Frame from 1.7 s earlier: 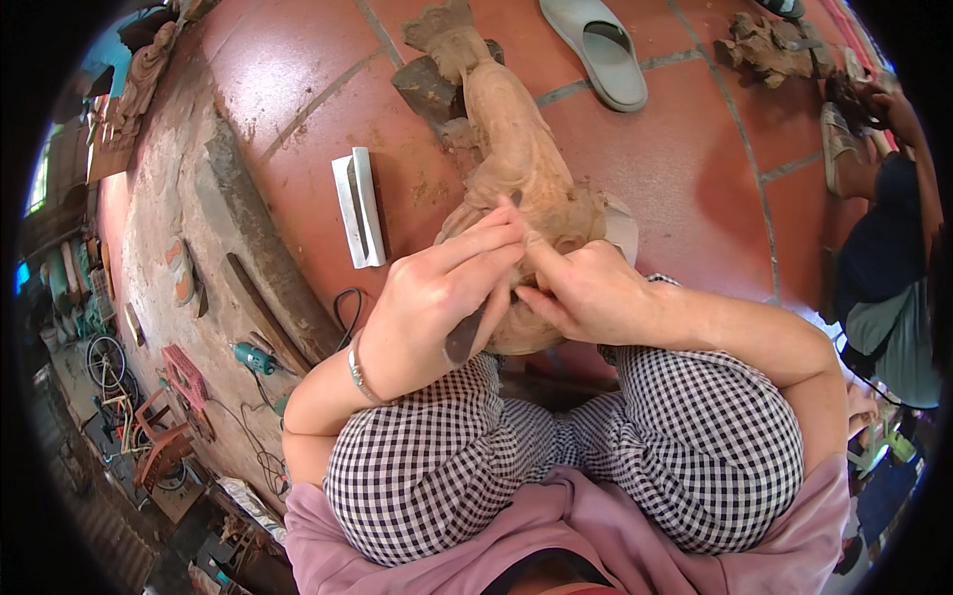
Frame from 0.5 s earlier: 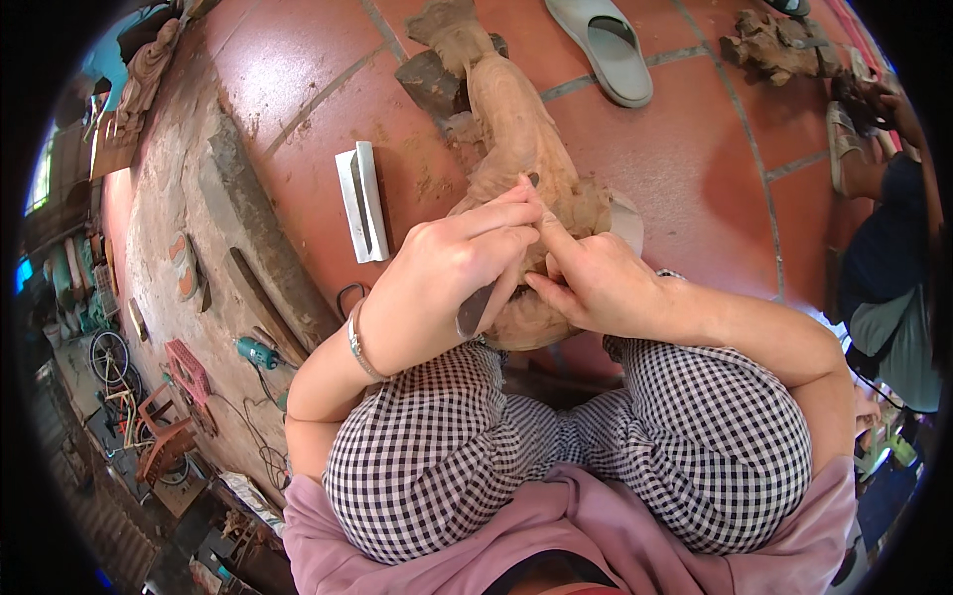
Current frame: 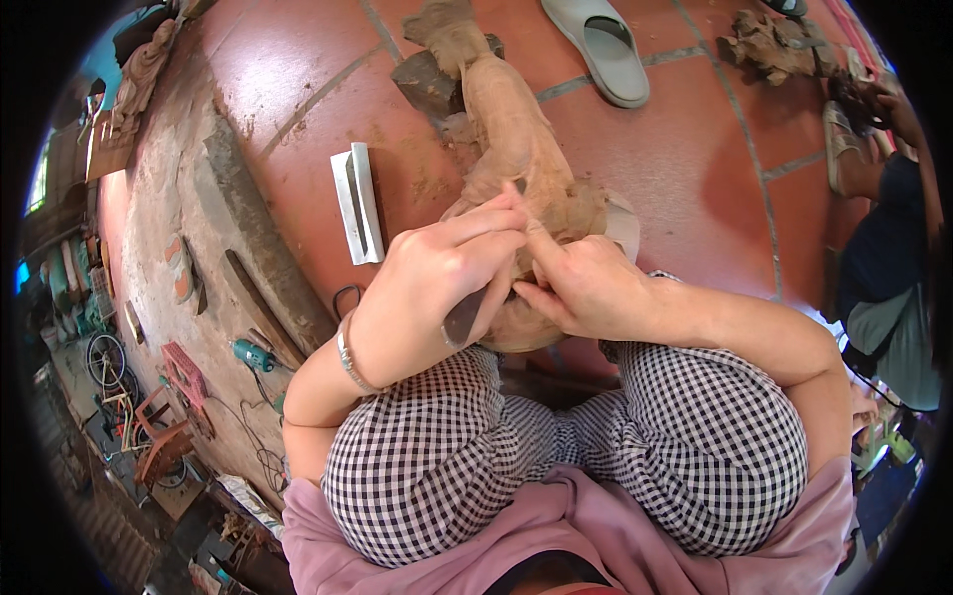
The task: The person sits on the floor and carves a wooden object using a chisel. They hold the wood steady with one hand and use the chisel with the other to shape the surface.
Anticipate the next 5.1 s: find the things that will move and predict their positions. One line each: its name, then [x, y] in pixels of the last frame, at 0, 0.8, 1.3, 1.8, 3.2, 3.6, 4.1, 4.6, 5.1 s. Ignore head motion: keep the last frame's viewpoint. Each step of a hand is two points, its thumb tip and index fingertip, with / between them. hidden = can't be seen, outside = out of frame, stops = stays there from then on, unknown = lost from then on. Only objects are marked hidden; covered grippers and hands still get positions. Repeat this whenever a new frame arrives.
flat metal chisel blade: [479, 286] [489, 293] [575, 330] [669, 190] [622, 215] [609, 210] [619, 212] stops
left hand: [500, 260]/[522, 239] [505, 262]/[526, 238] [531, 316]/[548, 250] [527, 176]/[482, 88] [533, 150]/[485, 73] [447, 145]/[456, 133] [475, 179]/[499, 177] stops

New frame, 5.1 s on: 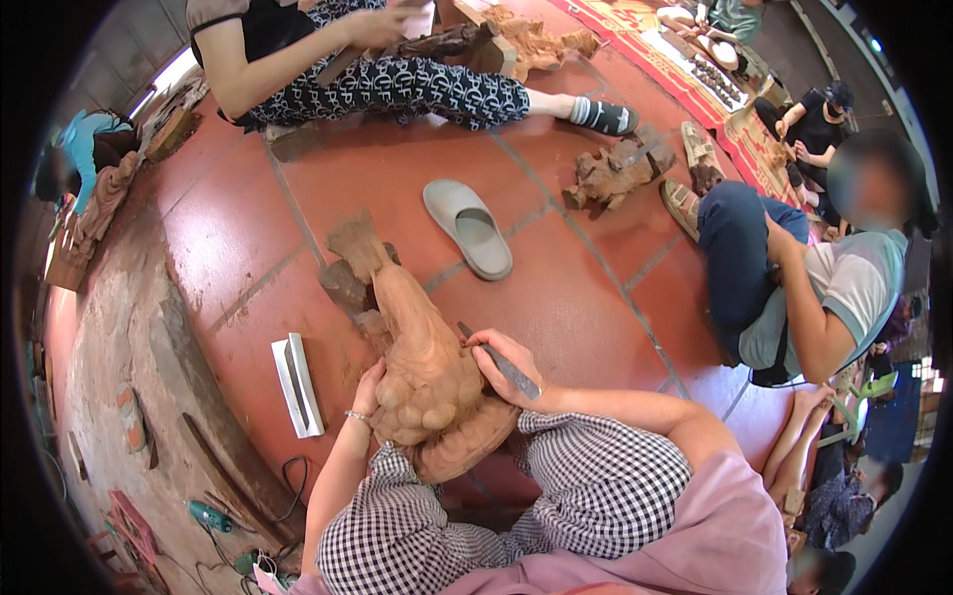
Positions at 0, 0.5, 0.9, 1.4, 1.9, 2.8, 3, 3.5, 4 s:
carved wooden statue: [418, 350] [417, 352] [418, 354] [418, 354] [413, 352] [428, 359] [425, 359] [437, 357] [441, 360]
flat metal chisel blade: [502, 363] [499, 363] [501, 363] [501, 363] [475, 352] [497, 342] [492, 342] [521, 316] [506, 320]
left hand: [383, 360]/[403, 358] [383, 365]/[399, 359] [386, 364]/[409, 361] [393, 363]/[413, 356] [392, 359]/[416, 356] [382, 384]/[401, 390] stops
right hand: [477, 351]/[473, 341] [474, 351]/[471, 341] [475, 351]/[471, 342] [475, 350]/[472, 343] [446, 346]/[455, 337] [461, 340]/[463, 335] [465, 338]/[464, 336] [485, 314]/[476, 310] [458, 353]/[459, 341]

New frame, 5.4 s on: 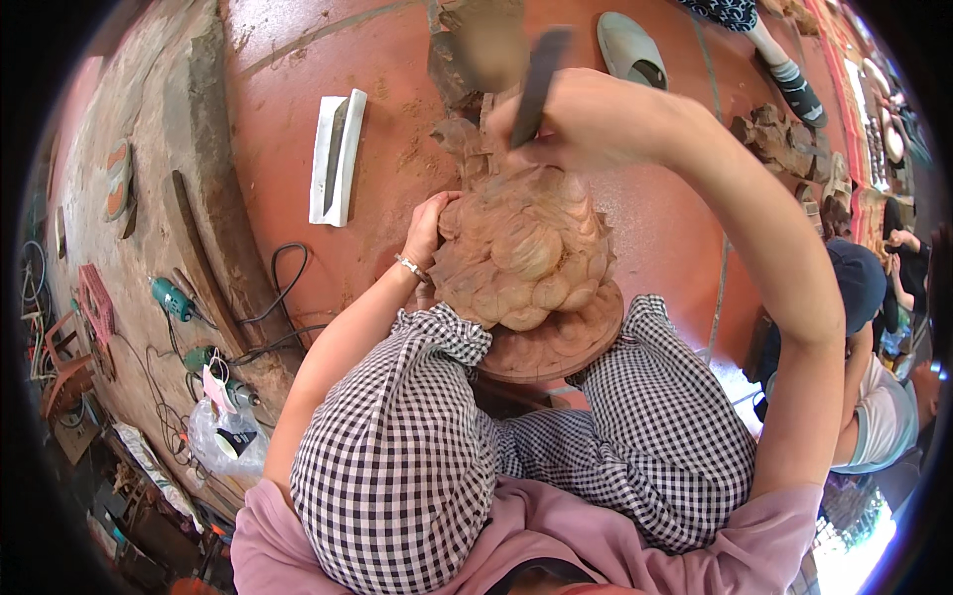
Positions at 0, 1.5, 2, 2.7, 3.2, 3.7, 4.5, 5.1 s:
carved wooden statue: [521, 193] [523, 200] [522, 200] [510, 202] stops
flat metal chisel blade: [533, 97] [674, 236] [661, 232] [657, 254] [646, 252] [647, 237] [640, 217] [642, 212]
left hand: [441, 190]/[464, 196] [443, 168]/[440, 158] [549, 339]/[570, 312] [518, 322]/[534, 313] [522, 324]/[544, 313] stops
right hand: [537, 160]/[536, 146] [603, 217]/[599, 205] [597, 213]/[593, 203] [586, 227]/[587, 217] [564, 225]/[567, 210] [571, 221]/[573, 209] [563, 213]/[569, 204] [570, 217]/[575, 213]

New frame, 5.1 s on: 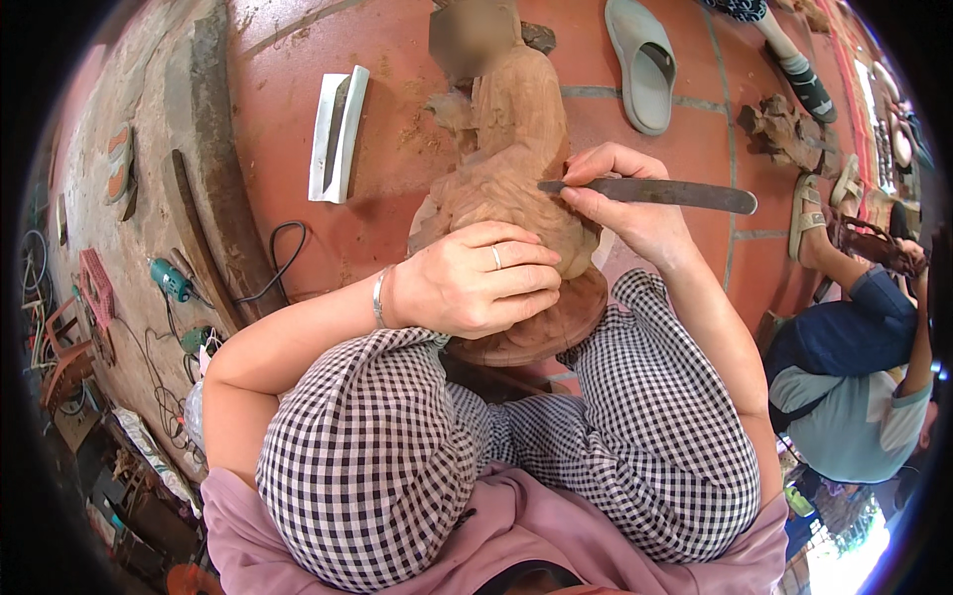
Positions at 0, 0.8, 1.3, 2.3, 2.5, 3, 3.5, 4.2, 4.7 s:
flat metal chisel blade: [649, 190] [649, 175] [646, 185] [674, 187] [673, 189] [514, 95] [508, 66] [481, 59] [490, 80]
right hand: [573, 193]/[579, 190] [587, 176]/[576, 177] [571, 176]/[567, 171] [595, 170]/[591, 175] [583, 201]/[581, 193] [546, 176]/[517, 158] [519, 175]/[503, 154] [497, 173]/[494, 153] [512, 174]/[517, 160]

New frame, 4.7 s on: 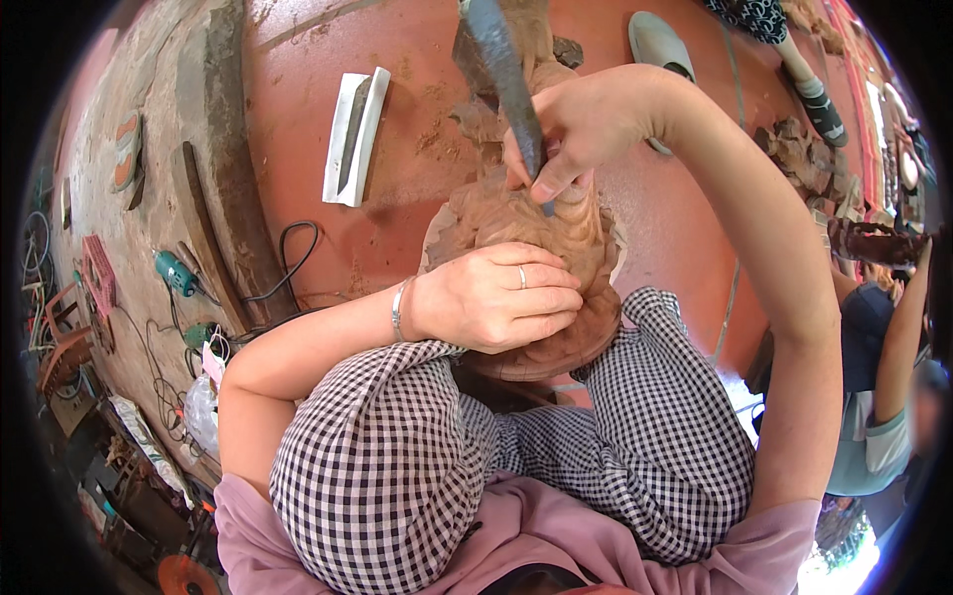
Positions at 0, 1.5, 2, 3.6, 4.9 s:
flat metal chisel blade: [514, 97] [600, 155] [585, 126] [662, 209] [667, 194]
right hand: [531, 192]/[535, 177] [577, 213]/[561, 203] [556, 199]/[558, 189] [585, 218]/[588, 217] [594, 224]/[594, 217]

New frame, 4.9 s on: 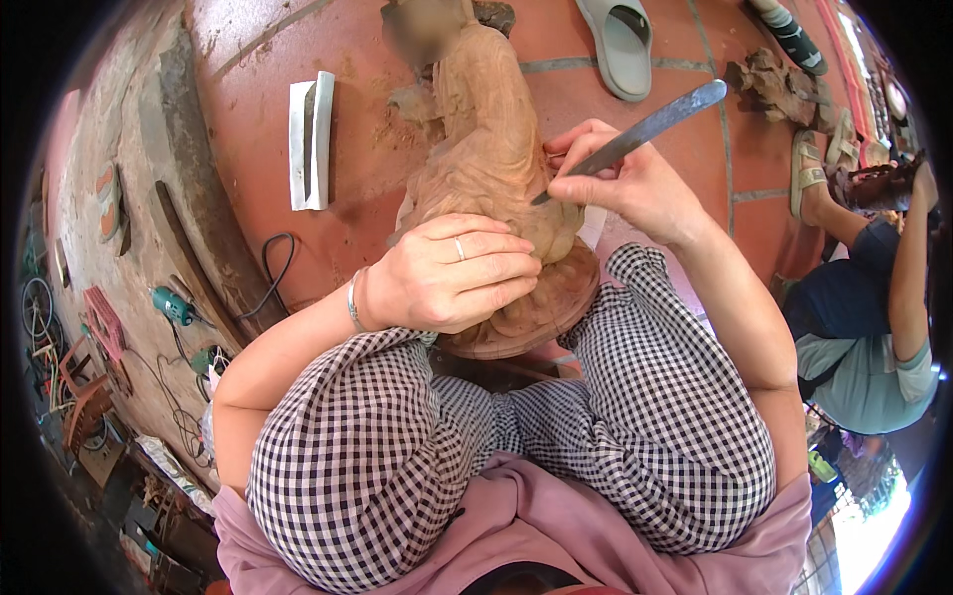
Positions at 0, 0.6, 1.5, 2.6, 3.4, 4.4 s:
carved wooden statue: hidden hidden [486, 166] [503, 174] [508, 179] [482, 174]
flat metal chisel blade: [631, 138] [626, 128] [639, 123] [608, 94] [595, 99] [513, 67]
right hand: [556, 183]/[557, 176] [569, 181]/[566, 171] [565, 162]/[564, 164] [546, 167]/[551, 162] [541, 174]/[541, 163] [468, 153]/[483, 145]

